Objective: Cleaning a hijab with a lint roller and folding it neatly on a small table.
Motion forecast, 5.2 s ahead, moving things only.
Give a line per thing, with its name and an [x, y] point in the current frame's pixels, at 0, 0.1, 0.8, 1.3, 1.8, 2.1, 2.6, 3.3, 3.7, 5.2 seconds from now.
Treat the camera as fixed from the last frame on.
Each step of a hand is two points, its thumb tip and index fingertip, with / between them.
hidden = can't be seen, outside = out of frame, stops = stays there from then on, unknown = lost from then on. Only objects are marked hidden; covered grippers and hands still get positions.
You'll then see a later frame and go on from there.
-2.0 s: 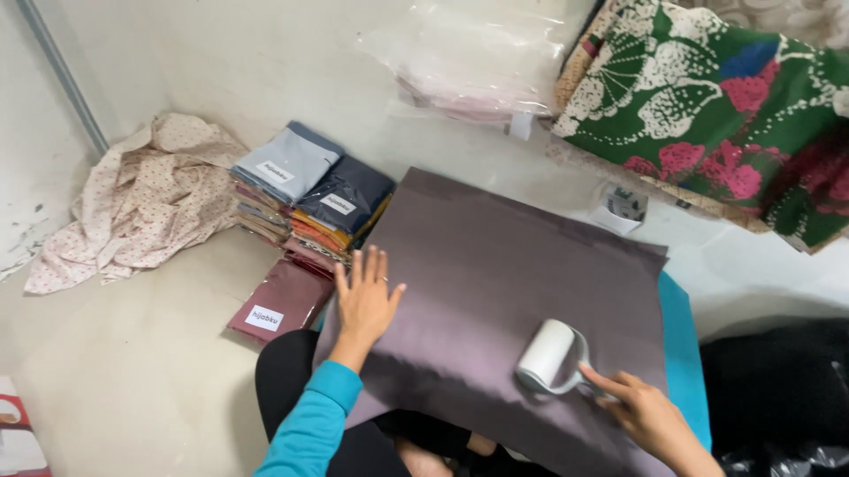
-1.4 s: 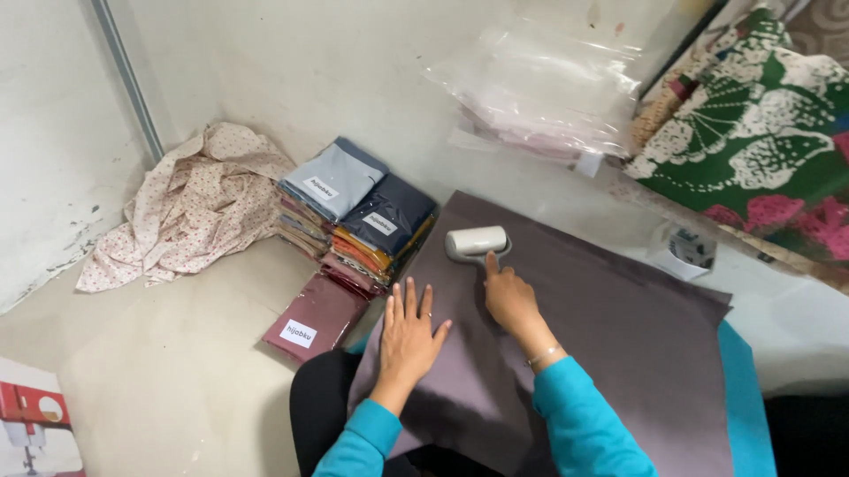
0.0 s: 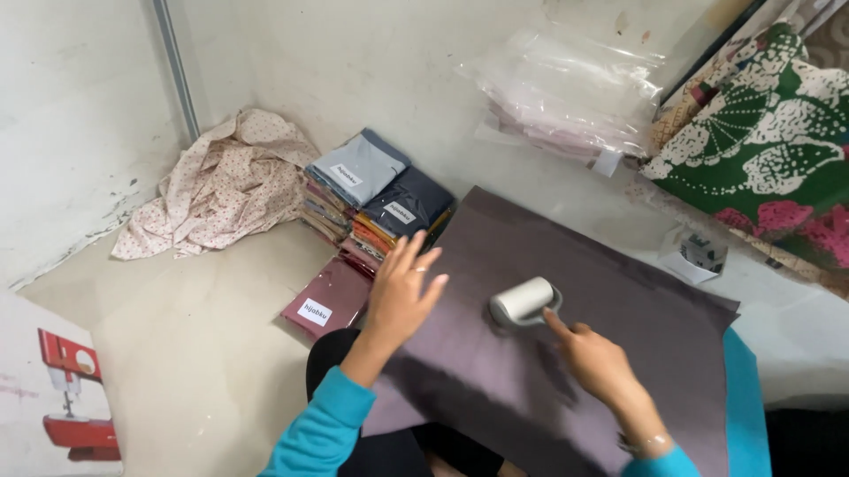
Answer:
white lint roller with grey handle: [528, 305] [537, 326] [405, 302] [573, 398] [599, 380] [587, 294] [588, 276] [633, 432] [664, 383] outside
left hand: [443, 283]/[437, 252] [415, 301]/[405, 269] [371, 339]/[369, 347] [446, 339]/[439, 316] [505, 351]/[493, 309] [511, 355]/[496, 314] [513, 360]/[496, 313] [504, 354]/[488, 308] [501, 354]/[487, 307] [497, 359]/[488, 310]
right hand: [564, 347]/[551, 316] [583, 365]/[562, 336] [453, 328]/[428, 307] [630, 453]/[599, 413] [621, 441]/[620, 394] [599, 332]/[599, 306] [595, 311]/[597, 288] outside/[646, 455] [668, 428]/[677, 405] outside

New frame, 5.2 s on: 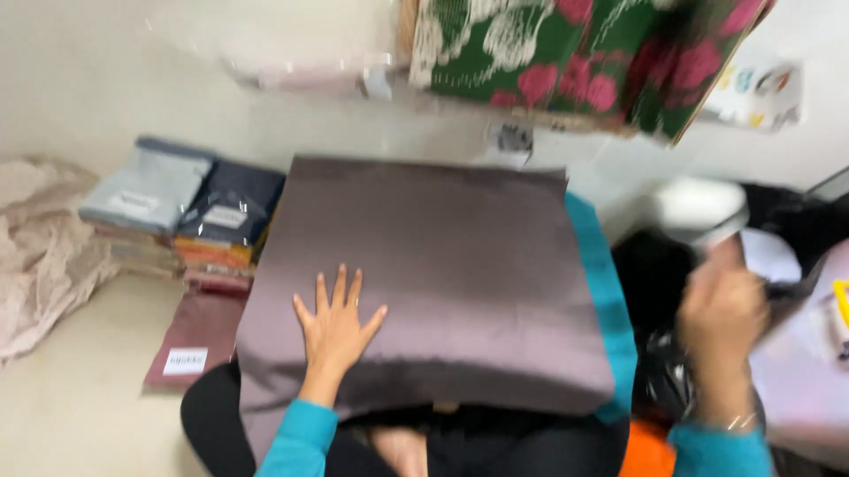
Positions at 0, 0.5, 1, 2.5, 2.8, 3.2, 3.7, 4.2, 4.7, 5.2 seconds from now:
white lint roller with grey handle: [703, 216] hidden hidden hidden hidden [757, 145] stops
mauve hijab: [424, 281] [424, 281] [440, 292] [429, 313] [433, 340] [435, 345] [441, 352] [503, 306] [465, 297] [463, 301]
left hand: [383, 315]/[355, 274] [372, 293]/[352, 267] [300, 196]/[283, 196] [247, 263]/[255, 254] [234, 347]/[246, 339] [253, 270]/[259, 263] [245, 291]/[239, 272] [200, 130]/[150, 115] [298, 180]/[290, 175] [326, 201]/[311, 197]

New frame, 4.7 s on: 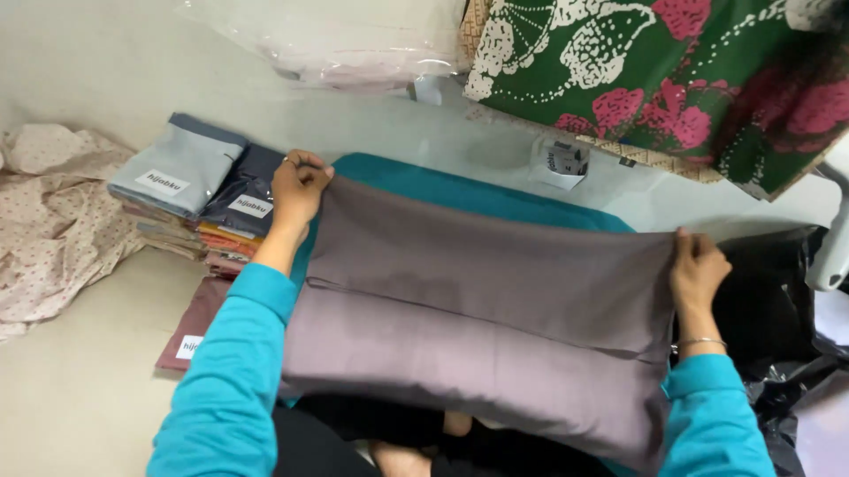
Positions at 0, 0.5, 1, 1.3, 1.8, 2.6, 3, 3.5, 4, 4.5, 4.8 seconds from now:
left hand: [328, 173]/[320, 168] [353, 193]/[339, 187] [339, 256]/[317, 226] [331, 262]/[313, 232] [333, 270]/[312, 242] [396, 240]/[389, 219] [411, 262]/[395, 227] [353, 269]/[376, 255] [341, 221]/[333, 211] [346, 196]/[328, 195] [332, 187]/[327, 181]
right hand: [683, 230]/[684, 245] [648, 267]/[657, 266] [623, 348]/[635, 330] [674, 354]/[670, 347] [651, 348]/[647, 336] [411, 276]/[418, 243] [607, 278]/[627, 260] [646, 316]/[637, 306] [691, 315]/[675, 295] [630, 260]/[634, 250] [640, 251]/[641, 250]

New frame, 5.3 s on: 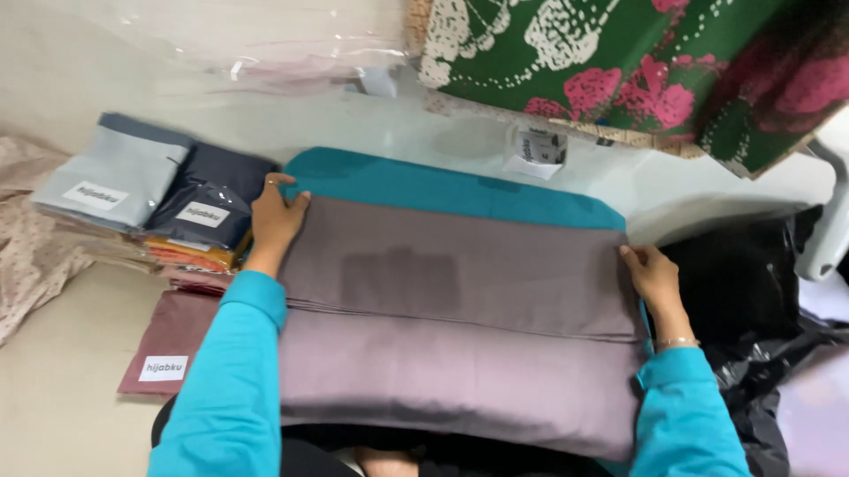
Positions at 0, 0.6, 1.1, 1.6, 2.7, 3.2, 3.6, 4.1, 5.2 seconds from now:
white lint roller with grey handle: [833, 199] [833, 199] [504, 244] [323, 268] [328, 253] [398, 224] [413, 311] [492, 299] [627, 339]
mauve hijab: [460, 318] [467, 338] stops
left hand: [304, 195]/[291, 184] [366, 273]/[349, 230] [335, 275]/[314, 238] [290, 260]/[270, 231] [308, 280]/[281, 234] [351, 279]/[336, 244] [357, 285]/[327, 246] [356, 287]/[326, 244] [350, 283]/[320, 242]
right hand: [625, 249]/[633, 254] outside/[829, 243] outside/[844, 258] [363, 287]/[362, 257] [356, 274]/[364, 245] [416, 244]/[424, 219] [439, 338]/[445, 300] [498, 331]/[509, 297] [617, 366]/[628, 338]

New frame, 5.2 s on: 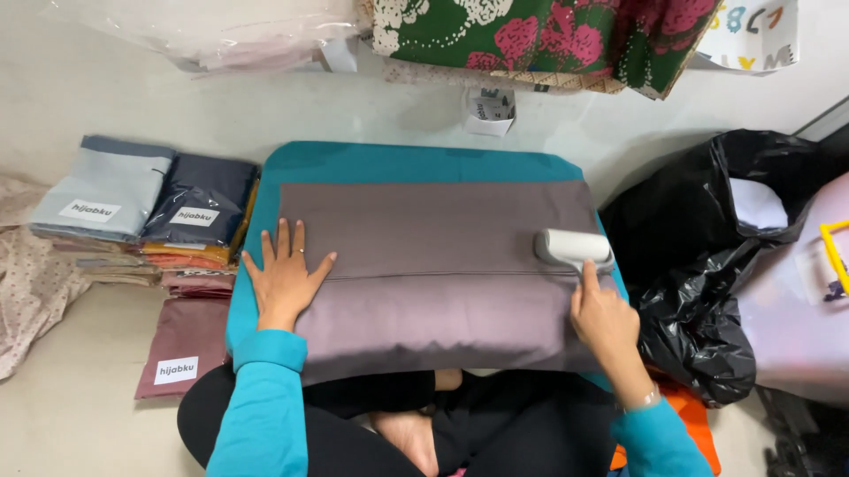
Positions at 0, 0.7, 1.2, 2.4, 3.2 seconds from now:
white lint roller with grey handle: [577, 253] [576, 252] [504, 237] [338, 239] [470, 192]
left hand: [333, 257]/[300, 226] [329, 257]/[292, 223] [323, 253]/[289, 223] [296, 242]/[293, 220] [333, 258]/[297, 225]
right hand: [580, 291]/[588, 268] [582, 293]/[592, 259] [522, 275]/[529, 248] [350, 276]/[351, 250] [475, 223]/[479, 207]

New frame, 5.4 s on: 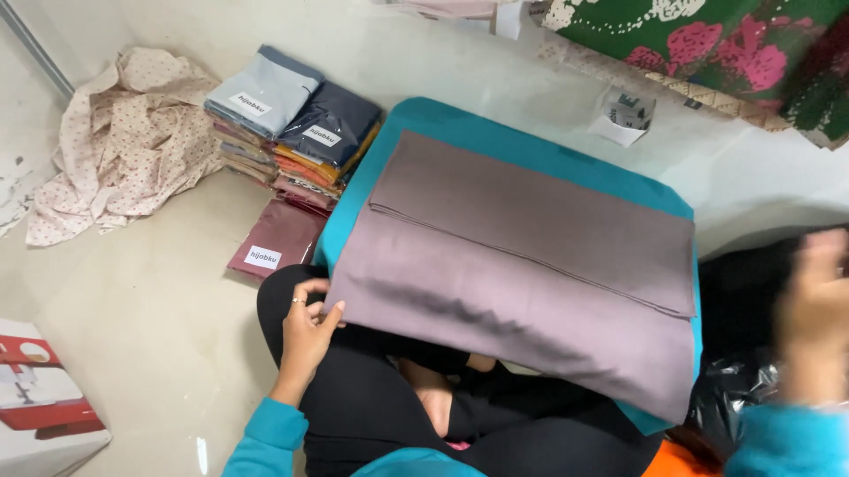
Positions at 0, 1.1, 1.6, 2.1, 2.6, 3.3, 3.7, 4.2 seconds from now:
mauve hijab: [520, 261] [529, 232] [518, 222] [519, 223] [541, 231] [508, 248] [513, 243] [513, 243]
left hand: [341, 308]/[332, 295] [356, 182]/[358, 175] [392, 141]/[376, 143] [406, 140]/[397, 141] [353, 152]/[354, 142] [380, 166]/[366, 158] [448, 206]/[451, 197] [441, 214]/[437, 182]

